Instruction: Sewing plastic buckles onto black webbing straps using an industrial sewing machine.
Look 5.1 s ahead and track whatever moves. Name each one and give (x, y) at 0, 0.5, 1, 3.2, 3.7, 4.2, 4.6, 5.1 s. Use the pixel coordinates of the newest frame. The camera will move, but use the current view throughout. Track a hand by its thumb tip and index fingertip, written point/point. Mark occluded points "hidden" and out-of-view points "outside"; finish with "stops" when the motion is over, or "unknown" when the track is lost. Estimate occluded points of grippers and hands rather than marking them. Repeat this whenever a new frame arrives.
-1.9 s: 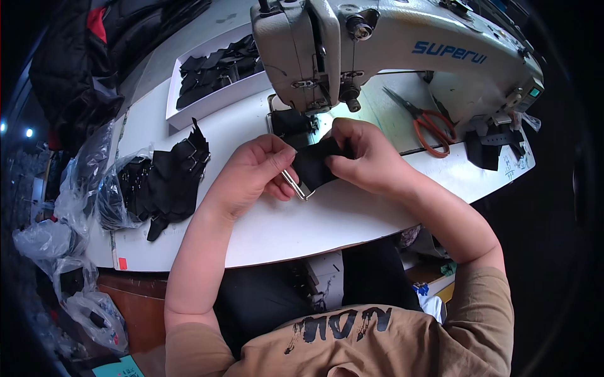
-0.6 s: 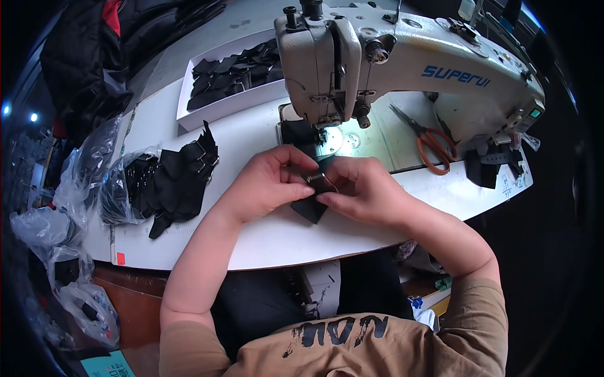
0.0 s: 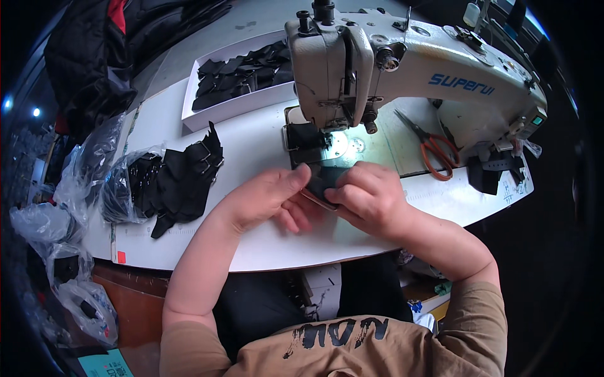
black webbing strap with metal buckle: (324, 185) (320, 180) (319, 187) (327, 170) stops
left hand: (314, 175)/(315, 204) (303, 176)/(306, 176) (306, 186)/(314, 178) (319, 184)/(319, 161) (318, 185)/(324, 162) (319, 185)/(321, 163) (318, 188)/(319, 164) unknown
right hand: (335, 203)/(336, 193) (338, 167)/(335, 160) (329, 191)/(323, 180) (338, 169)/(340, 162) (336, 173)/(336, 161) (338, 171)/(339, 162) (342, 165)/(344, 161) (343, 165)/(344, 161)

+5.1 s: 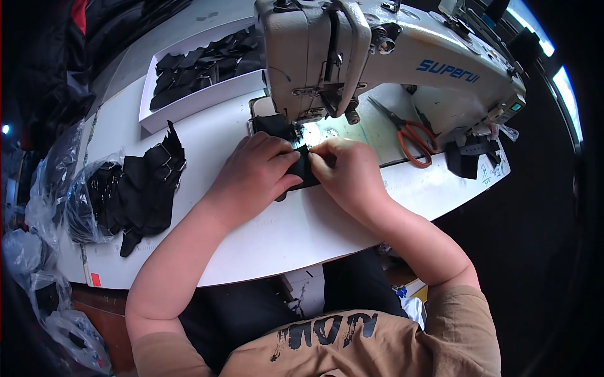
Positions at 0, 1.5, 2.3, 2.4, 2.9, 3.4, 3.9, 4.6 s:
black webbing strap with metal buckle: (298, 165) (295, 163) (297, 164) (298, 163) (297, 159) (294, 151) (289, 141) (285, 137)
right hand: (316, 158)/(316, 153) (317, 188)/(309, 167) (331, 187)/(310, 170) (330, 188)/(310, 170) (326, 187)/(305, 166) (327, 183)/(305, 159) (337, 170)/(315, 153) (331, 177)/(306, 152)

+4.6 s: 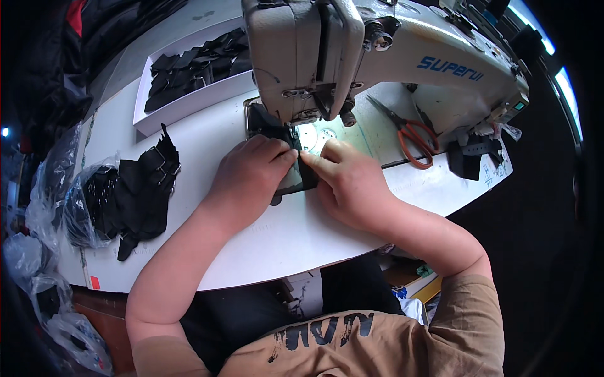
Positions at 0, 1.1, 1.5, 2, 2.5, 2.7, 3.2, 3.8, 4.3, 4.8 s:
black webbing strap with metal buckle: (281, 138) (267, 129) stops
black webbing strap with metal buckle: hidden hidden (156, 157) (233, 153) (295, 158) (285, 176) (296, 195) (285, 187) (285, 183) (283, 176)
left hand: (280, 171)/(290, 156) (146, 143)/(148, 140) (145, 139)/(145, 143) (228, 145)/(222, 142) (277, 168)/(276, 151) (277, 173)/(275, 160) (278, 178)/(286, 174) (253, 186)/(274, 167) (278, 173)/(279, 171) (278, 169)/(277, 163)
right hand: (329, 179)/(303, 154) (334, 158)/(319, 156) (333, 158)/(317, 156) (297, 176)/(285, 179) (304, 161)/(300, 173) (301, 167)/(297, 165) (304, 188)/(308, 185) (319, 194)/(328, 186) (313, 190)/(315, 181) (301, 166)/(295, 174)

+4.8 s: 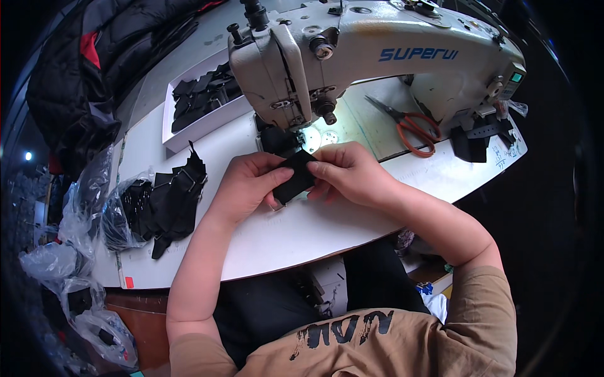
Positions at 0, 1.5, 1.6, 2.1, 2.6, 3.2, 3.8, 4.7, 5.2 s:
black webbing strap with metal buckle: (293, 177) (307, 172) (307, 171) (312, 168) (312, 168) (308, 171) (303, 157) (295, 146) (277, 141)
left hand: (288, 171)/(289, 166) (301, 161)/(293, 159) (300, 161)/(293, 159) (305, 178)/(303, 164) (303, 179)/(305, 161) (299, 180)/(308, 159) (295, 170)/(301, 153) (287, 164)/(295, 153) (171, 159)/(169, 160)
right hand: (307, 166)/(305, 174) (321, 168)/(329, 166) (322, 167)/(330, 166) (322, 166)/(330, 166) (322, 166)/(328, 163) (321, 178)/(317, 167) (318, 179)/(314, 163) (321, 171)/(308, 150) (326, 166)/(313, 152)

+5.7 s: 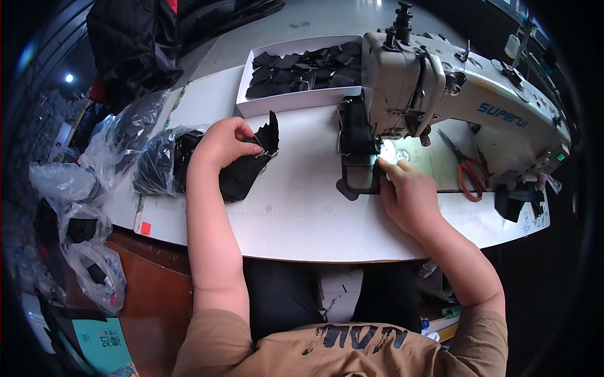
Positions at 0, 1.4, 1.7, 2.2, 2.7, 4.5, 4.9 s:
black webbing strap with metal buckle: (252, 151) (357, 204) (364, 175) (362, 182) (367, 191) (361, 187) (365, 182)
left hand: (257, 153)/(248, 138) (370, 183)/(354, 168) (364, 200)/(364, 210) (357, 193)/(368, 187) (353, 223)/(366, 205) (361, 162)/(358, 163) (369, 165)/(364, 163)
right hand: (388, 182)/(381, 162) (364, 199)/(372, 183) (375, 187)/(385, 182) (372, 191)/(380, 181) (376, 188)/(383, 191) (380, 186)/(376, 176) (386, 189)/(385, 180)

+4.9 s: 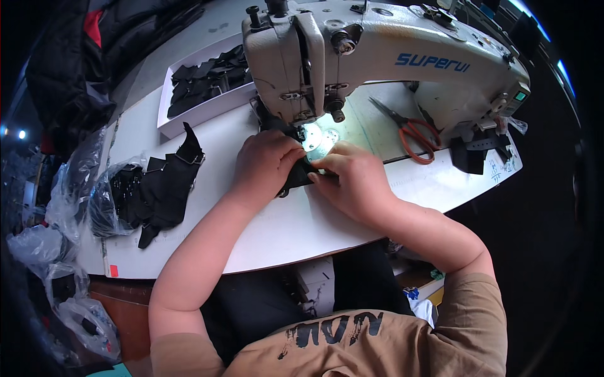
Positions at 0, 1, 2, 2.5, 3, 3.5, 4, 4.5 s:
black webbing strap with metal buckle: (298, 173) (305, 170) (301, 150) (288, 133) (278, 133) stops
black webbing strap with metal buckle: hidden hidden hidden hidden (186, 170) (177, 144) (269, 161) (288, 172)
left hand: (299, 154)/(294, 153) (292, 172)/(301, 153) (288, 166)/(298, 154) (284, 164)/(299, 149) (185, 151)/(176, 143) (166, 130)/(164, 136) (250, 148)/(254, 141) (275, 171)/(271, 169)
right hand: (322, 175)/(320, 165) (316, 186)/(315, 172) (317, 176)/(311, 152) (323, 169)/(312, 145) (325, 165)/(313, 149) (321, 168)/(310, 153) (313, 167)/(273, 204) (306, 171)/(292, 154)

